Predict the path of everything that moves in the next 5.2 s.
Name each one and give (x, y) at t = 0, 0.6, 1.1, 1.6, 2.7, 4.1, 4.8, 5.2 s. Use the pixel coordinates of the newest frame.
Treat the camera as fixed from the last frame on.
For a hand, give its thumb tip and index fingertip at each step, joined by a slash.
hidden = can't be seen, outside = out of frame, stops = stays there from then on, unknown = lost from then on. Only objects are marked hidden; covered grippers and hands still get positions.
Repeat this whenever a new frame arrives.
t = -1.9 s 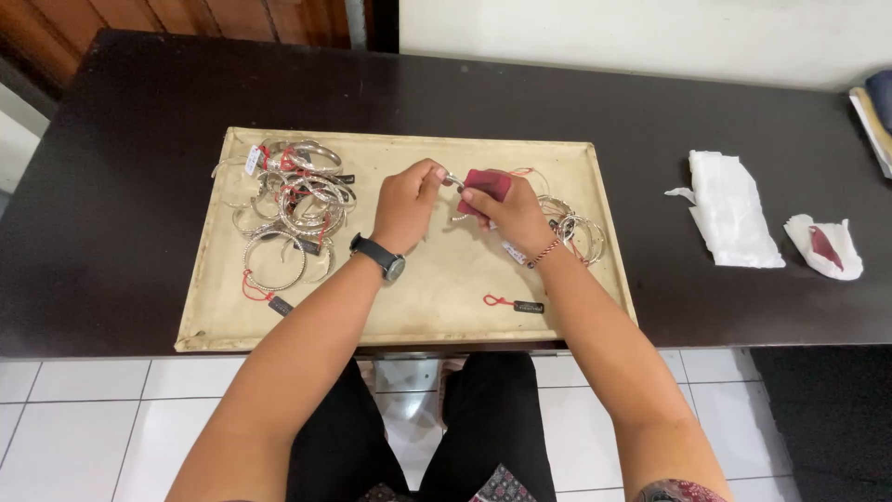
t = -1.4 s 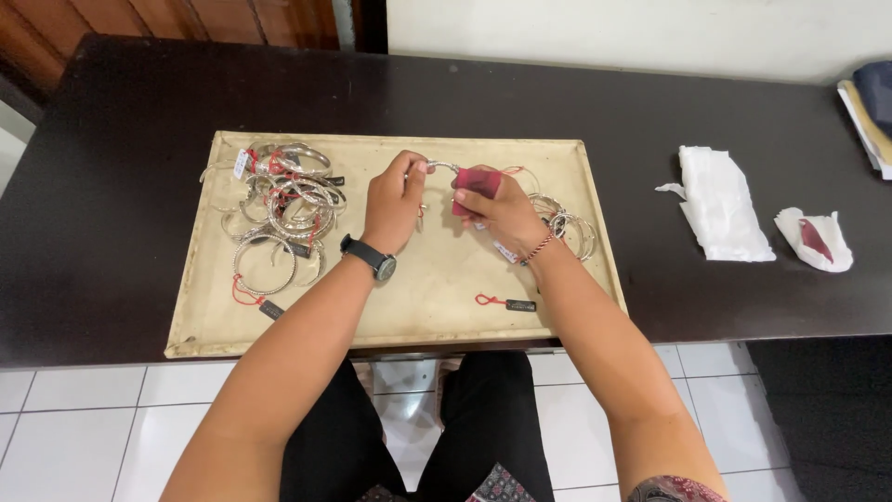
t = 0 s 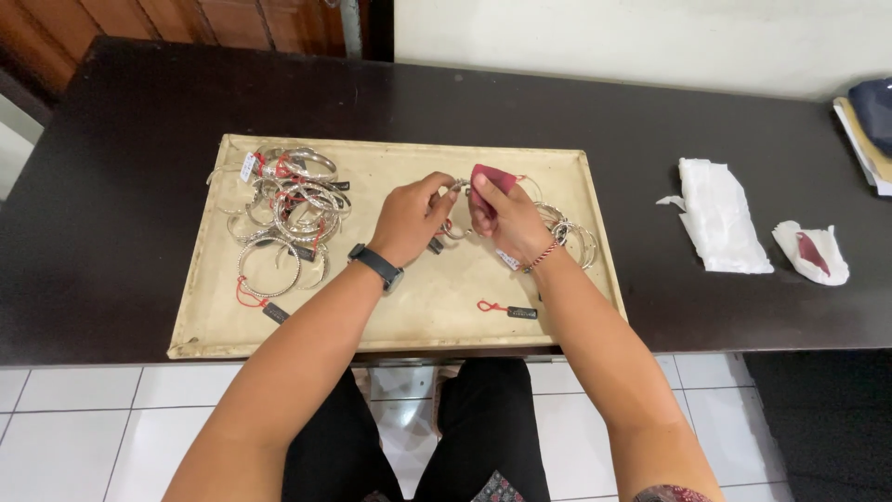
silver bangle with red string tag: (463, 204) (453, 208) (444, 217) (452, 218) (464, 191) (471, 198) stops
maroon polishing cloth: (492, 184) (491, 184) (483, 195) (486, 191) (472, 182) (488, 188) (486, 188) (481, 191)
left hand: (455, 194)/(456, 188) (443, 197)/(439, 215) (461, 212)/(461, 226) (457, 211)/(462, 224) (473, 202)/(457, 150) (484, 215)/(472, 162) stops
right hand: (476, 175)/(477, 196) (461, 192)/(473, 185) stops

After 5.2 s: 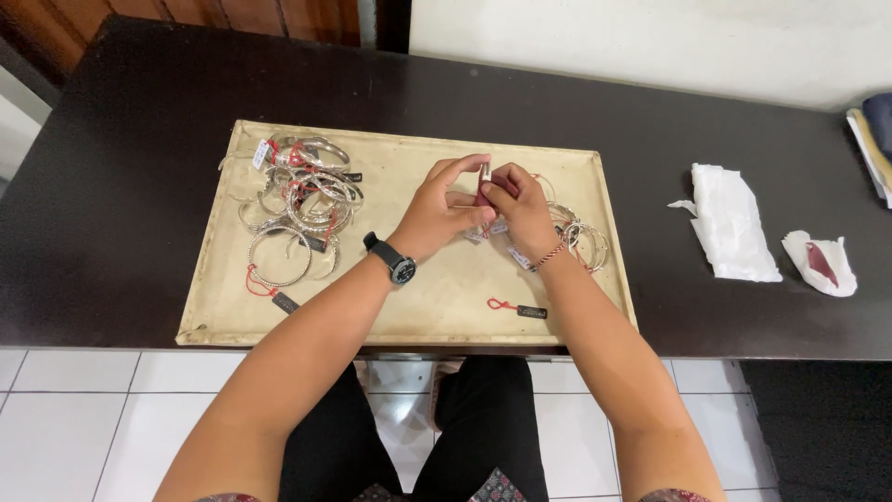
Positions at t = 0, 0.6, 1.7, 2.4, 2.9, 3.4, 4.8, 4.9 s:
maroon polishing cloth: (495, 188) (501, 184) (502, 185) (503, 186) (496, 189) (497, 189) (485, 203) (487, 198)
left hand: (497, 213)/(485, 156) (495, 206)/(483, 157) (501, 217)/(486, 154) (501, 221)/(487, 159) (498, 220)/(490, 161) stops

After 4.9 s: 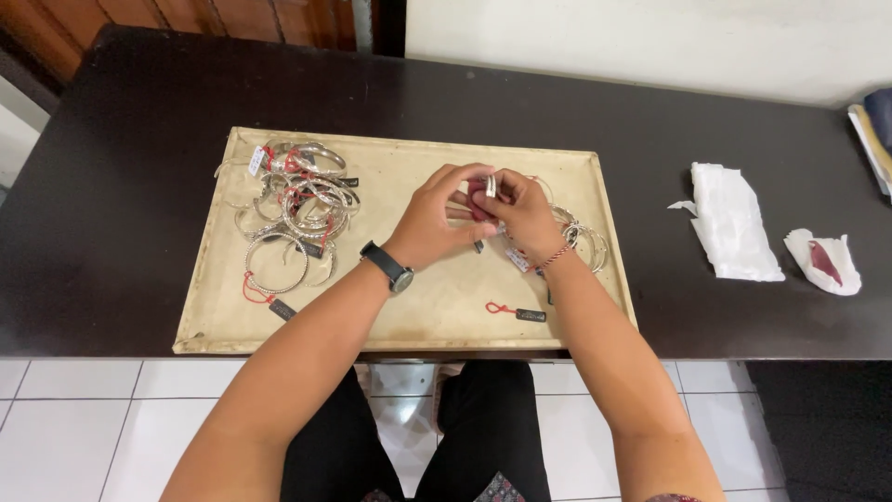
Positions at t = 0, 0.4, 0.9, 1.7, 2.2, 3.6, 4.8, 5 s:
silver bangle with red string tag: (491, 197) (487, 196) (481, 197) (485, 198) (487, 193) (485, 194) (469, 173) (469, 170)
maroon polishing cloth: (484, 202) (481, 200) (499, 186) (506, 185) (509, 178) (505, 191) stops
left hand: (498, 230)/(490, 168) (493, 225)/(485, 164) (488, 212)/(479, 160) (486, 216)/(486, 161) (464, 197)/(473, 168) (481, 219)/(491, 155) (473, 197)/(454, 142) (465, 191)/(451, 132)
right hand: (466, 201)/(478, 195) (477, 194)/(486, 199) (480, 189)/(481, 194) (488, 175)/(488, 185) (497, 173)/(496, 185) (492, 186)/(492, 190) stops

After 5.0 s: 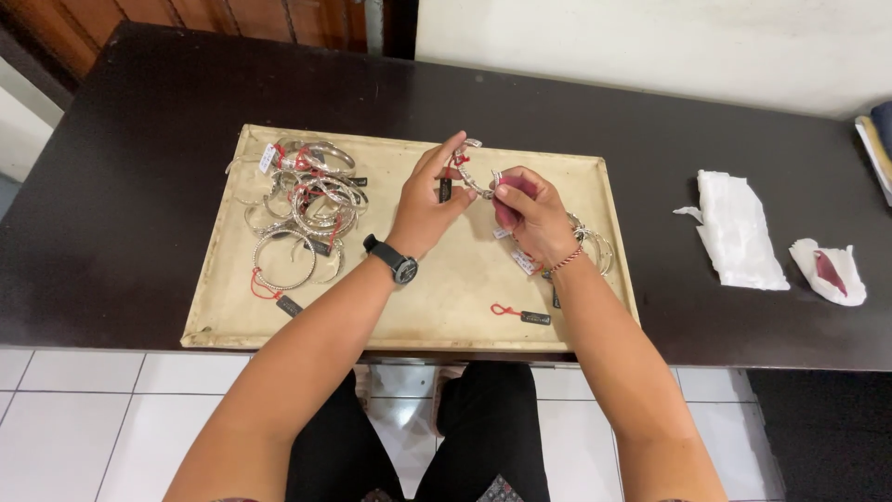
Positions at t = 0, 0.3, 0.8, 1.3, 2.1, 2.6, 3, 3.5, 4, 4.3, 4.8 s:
silver bangle with red string tag: (477, 172) (479, 174) (477, 184) (484, 188) (458, 199) (468, 218) (473, 227) (475, 208) stops
maroon polishing cloth: (513, 197) (510, 200) (499, 207) (500, 212) (498, 199) (490, 204) (494, 191) (502, 197) (501, 206) (504, 203) (507, 200)
left hand: (472, 192)/(460, 133) (476, 199)/(467, 140) (493, 213)/(478, 148) (478, 210)/(487, 160) (449, 173)/(463, 190) (467, 194)/(474, 210) (468, 200)/(474, 201) (475, 189)/(475, 202) (471, 187)/(468, 201) (476, 188)/(469, 189) (476, 188)/(474, 195)
right hand: (496, 188)/(497, 185) (494, 184)/(495, 192) (486, 185)/(489, 199) (484, 192)/(485, 200) (490, 196)/(485, 187) (486, 196)/(495, 195) (487, 185)/(492, 195) (496, 193)/(497, 200) (491, 194)/(493, 209) (496, 190)/(493, 203) (500, 187)/(503, 207)

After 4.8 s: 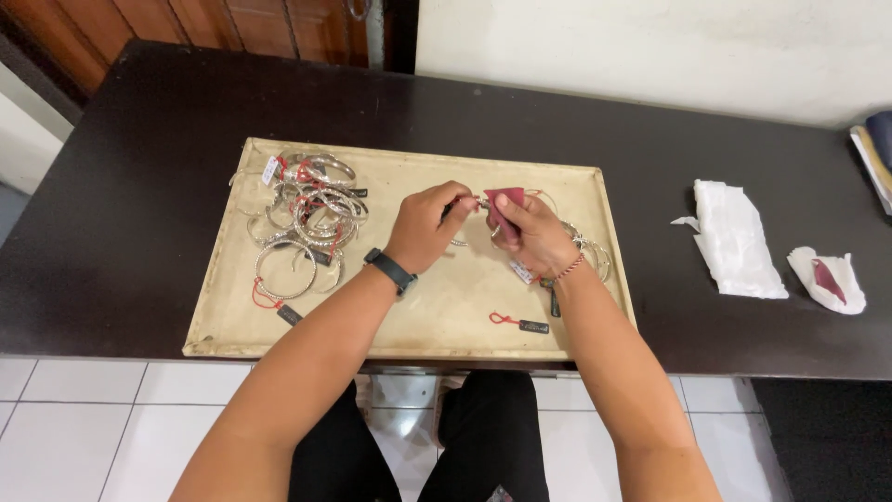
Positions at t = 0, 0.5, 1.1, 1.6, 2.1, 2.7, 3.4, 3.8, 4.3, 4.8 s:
silver bangle with red string tag: (474, 219) (479, 204) (470, 198) (469, 206) (471, 215) (464, 213) (468, 203) (464, 206) (459, 221) (463, 230)
maroon polishing cloth: (505, 209) (519, 208) (513, 214) (507, 217) (492, 217) (485, 210) (488, 208) (484, 213) (480, 225) (479, 222)
left hand: (473, 197)/(472, 205) (454, 186)/(472, 198) (441, 170)/(456, 167) (455, 177)/(455, 203) (473, 198)/(462, 216) (461, 193)/(463, 215) (448, 181)/(451, 207) (452, 185)/(454, 205) (464, 188)/(463, 218) (457, 184)/(456, 224)
right hand: (498, 196)/(501, 216) (507, 199)/(504, 200) (501, 206)/(499, 210) (492, 208)/(488, 206) (479, 209)/(481, 192) (474, 211)/(478, 215) (482, 208)/(479, 195) (474, 207)/(479, 204) (468, 219)/(475, 227) (467, 219)/(466, 222)

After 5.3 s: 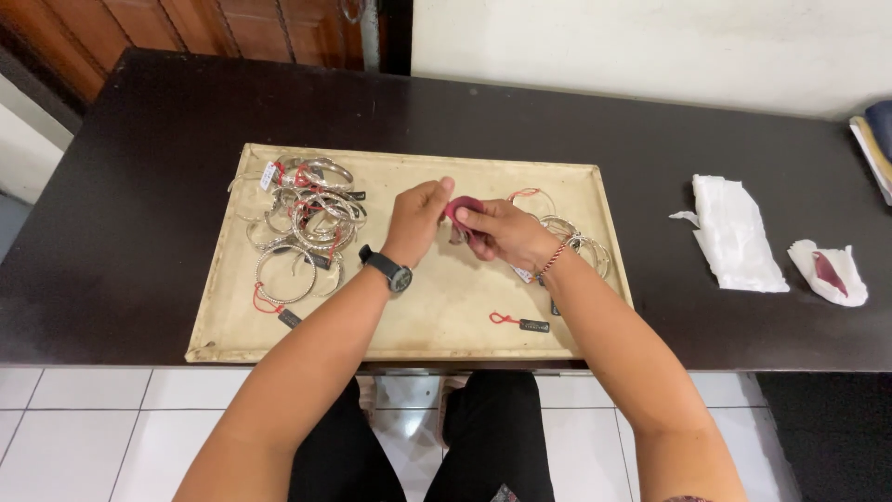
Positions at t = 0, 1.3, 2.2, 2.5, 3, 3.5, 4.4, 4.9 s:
silver bangle with red string tag: (454, 226) (467, 208) (468, 206) (471, 222) (464, 229) stops
maroon polishing cloth: (466, 215) (492, 193) (498, 198) (497, 191) (486, 197) stops
left hand: (449, 178)/(443, 215) (458, 186)/(461, 213) (456, 194)/(467, 199) (466, 199)/(466, 213) (469, 203)/(453, 225) (458, 197)/(445, 222) (455, 196)/(455, 202) (459, 201)/(459, 207)
right hand: (452, 209)/(460, 229) (480, 191)/(477, 189) (486, 196)/(484, 200) (491, 184)/(485, 213) (480, 189)/(485, 217) (470, 202)/(478, 219) (471, 195)/(473, 215) (472, 193)/(475, 218)

